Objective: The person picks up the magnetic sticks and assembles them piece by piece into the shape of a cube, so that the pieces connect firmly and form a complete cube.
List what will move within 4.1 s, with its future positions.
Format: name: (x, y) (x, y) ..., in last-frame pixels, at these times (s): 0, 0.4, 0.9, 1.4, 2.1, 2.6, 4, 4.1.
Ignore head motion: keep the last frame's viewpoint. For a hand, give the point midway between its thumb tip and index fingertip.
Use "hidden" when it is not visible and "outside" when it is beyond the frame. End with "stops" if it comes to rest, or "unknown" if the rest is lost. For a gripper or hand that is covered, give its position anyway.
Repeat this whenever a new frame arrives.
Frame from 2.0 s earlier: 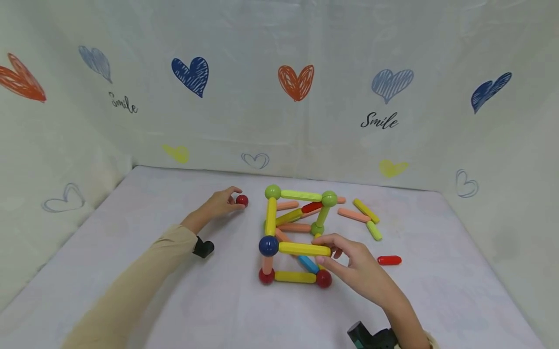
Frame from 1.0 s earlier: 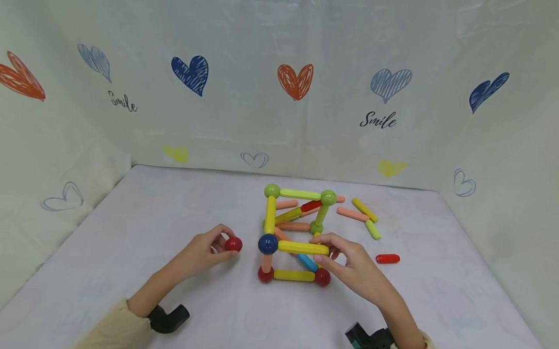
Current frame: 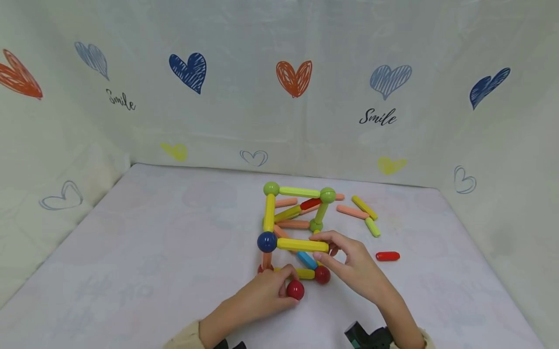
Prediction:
red magnetic ball: (295, 290) (296, 289) (298, 290) (298, 290) (298, 288) (311, 269) (338, 248) (338, 248)
left hand: (296, 298) (297, 296) (269, 253) (282, 248) stops
right hand: (310, 250) (309, 251) (309, 250) (309, 249) (289, 296) (302, 273) (367, 216) (362, 209)

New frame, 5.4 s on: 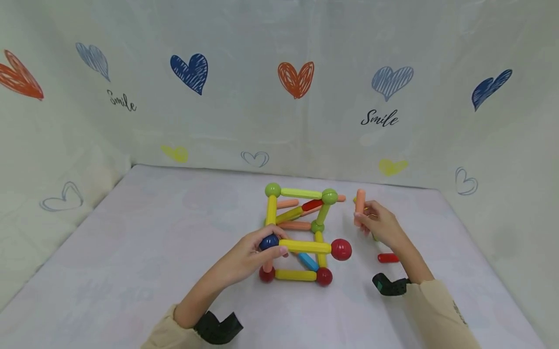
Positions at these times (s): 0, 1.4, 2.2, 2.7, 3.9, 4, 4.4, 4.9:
long pink magnetic stick: (359, 207) (331, 264) stops
long yellow magnetic stick: (366, 207) (366, 207) (366, 207) (366, 207) (366, 198) (366, 197) (350, 209) (342, 221)
right hand: (356, 211) (326, 267) (335, 265) (374, 214) (369, 208) (367, 206) (351, 222) (343, 229)

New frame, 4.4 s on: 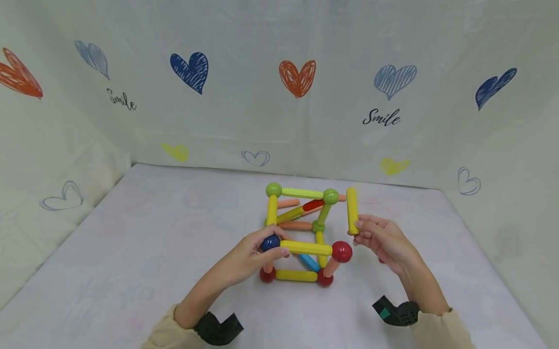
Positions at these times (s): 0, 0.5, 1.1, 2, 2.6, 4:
long yellow magnetic stick: (352, 210) (343, 222) (335, 220) stops
long pink magnetic stick: (309, 211) (309, 211) (309, 211) (309, 211) (310, 214) (372, 236)
right hand: (353, 223) (344, 230) (336, 225) (326, 206) (315, 217) (367, 231)

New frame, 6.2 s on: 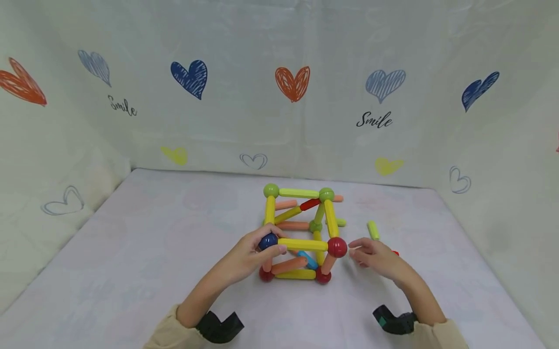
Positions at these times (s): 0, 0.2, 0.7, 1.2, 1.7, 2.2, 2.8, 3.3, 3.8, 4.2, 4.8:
short lime green magnetic stick: (340, 222) (340, 222) (340, 222) (339, 222) (340, 222) (354, 236) (328, 265) (320, 263) (327, 270) (332, 275) (320, 263)
right hand: (346, 253) (349, 234) (344, 223) (341, 224) (341, 226) (361, 237) (335, 267) (327, 266) (322, 275) (324, 271) (316, 262)

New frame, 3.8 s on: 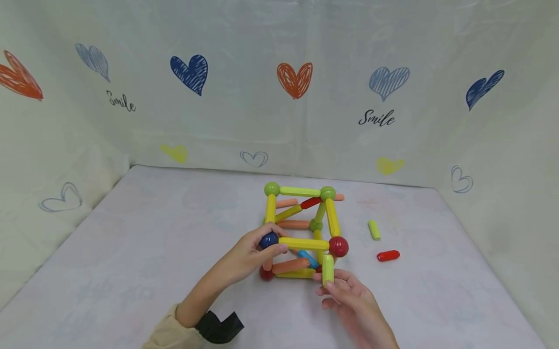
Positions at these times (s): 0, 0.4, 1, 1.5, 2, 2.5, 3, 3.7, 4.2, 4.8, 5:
red magnetic ball: (338, 246) (338, 246) (338, 246) (338, 246) (338, 246) (338, 246) (338, 246) (338, 246) (338, 246) (324, 252) (309, 249)
magnetic stick cube frame: (298, 233) (298, 233) (298, 233) (298, 233) (298, 233) (298, 233) (298, 233) (298, 233) (294, 238) (290, 233) (283, 228)
long pink magnetic stick: (330, 266) (330, 266) (330, 266) (330, 266) (330, 266) (330, 266) (330, 266) (330, 266) (330, 266) (316, 268) (304, 266)
long yellow magnetic stick: (333, 217) (333, 217) (333, 217) (333, 217) (333, 217) (333, 217) (333, 217) (333, 217) (333, 217) (324, 223) (317, 221)
long pink magnetic stick: (290, 266) (290, 266) (290, 266) (290, 266) (290, 266) (290, 266) (290, 266) (290, 266) (290, 266) (276, 261) (267, 252)
short lime green magnetic stick: (328, 270) (334, 276) (322, 263) (319, 257) (319, 257) (315, 261) (315, 261) (315, 261) (315, 261) (302, 258) (290, 252)
long pink magnetic stick: (339, 197) (339, 197) (339, 197) (339, 197) (339, 197) (339, 197) (339, 197) (334, 198) (335, 203) (337, 210) (339, 212)
left hand: (285, 245) (285, 246) (287, 245) (288, 246) (286, 247) (285, 248) (279, 249) (275, 246) (275, 247) (264, 240) (253, 225)
right hand: (323, 275) (325, 270) (317, 261) (315, 256) (314, 260) (350, 255) (348, 202) (333, 203) (336, 209) (340, 218) (341, 220)

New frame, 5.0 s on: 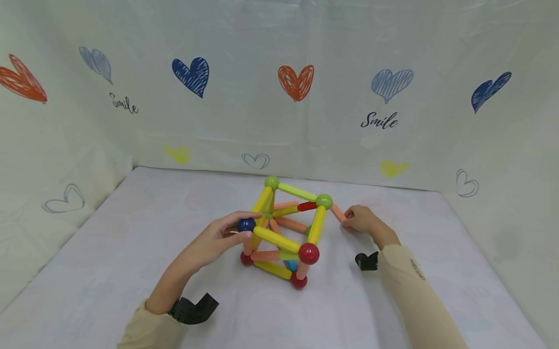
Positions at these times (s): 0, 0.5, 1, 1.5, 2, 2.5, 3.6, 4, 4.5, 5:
red magnetic ball: (308, 253) (275, 243) (260, 241) (261, 240) (252, 239) (241, 241) (285, 240) stops
magnetic stick cube frame: (283, 232) (276, 222) (269, 221) (269, 221) (266, 220) (263, 222) (311, 228) stops
long pink magnetic stick: (303, 270) (273, 261) (261, 258) (261, 258) (253, 257) (244, 259) (282, 257) stops
long yellow magnetic stick: (317, 225) (297, 223) (287, 223) (287, 223) (281, 225) (273, 229) (318, 239) stops
long pink magnetic stick: (266, 256) (249, 235) (241, 231) (241, 231) (237, 229) hidden hidden hidden hidden hidden
short lime green magnetic stick: (289, 256) (261, 240) hidden hidden hidden hidden hidden hidden hidden hidden
long pink magnetic stick: (340, 215) (340, 215) (340, 215) (340, 215) (341, 215) (313, 217) (384, 245) (308, 259) stops
left hand: (253, 227) (237, 200) (215, 213) (262, 270) (256, 274) (246, 275) (281, 273) (280, 265) (281, 252) (286, 251)
right hand: (342, 223) (343, 224) (343, 224) (343, 224) (343, 224) (305, 219) (367, 250) (298, 265) (293, 267) (310, 278)

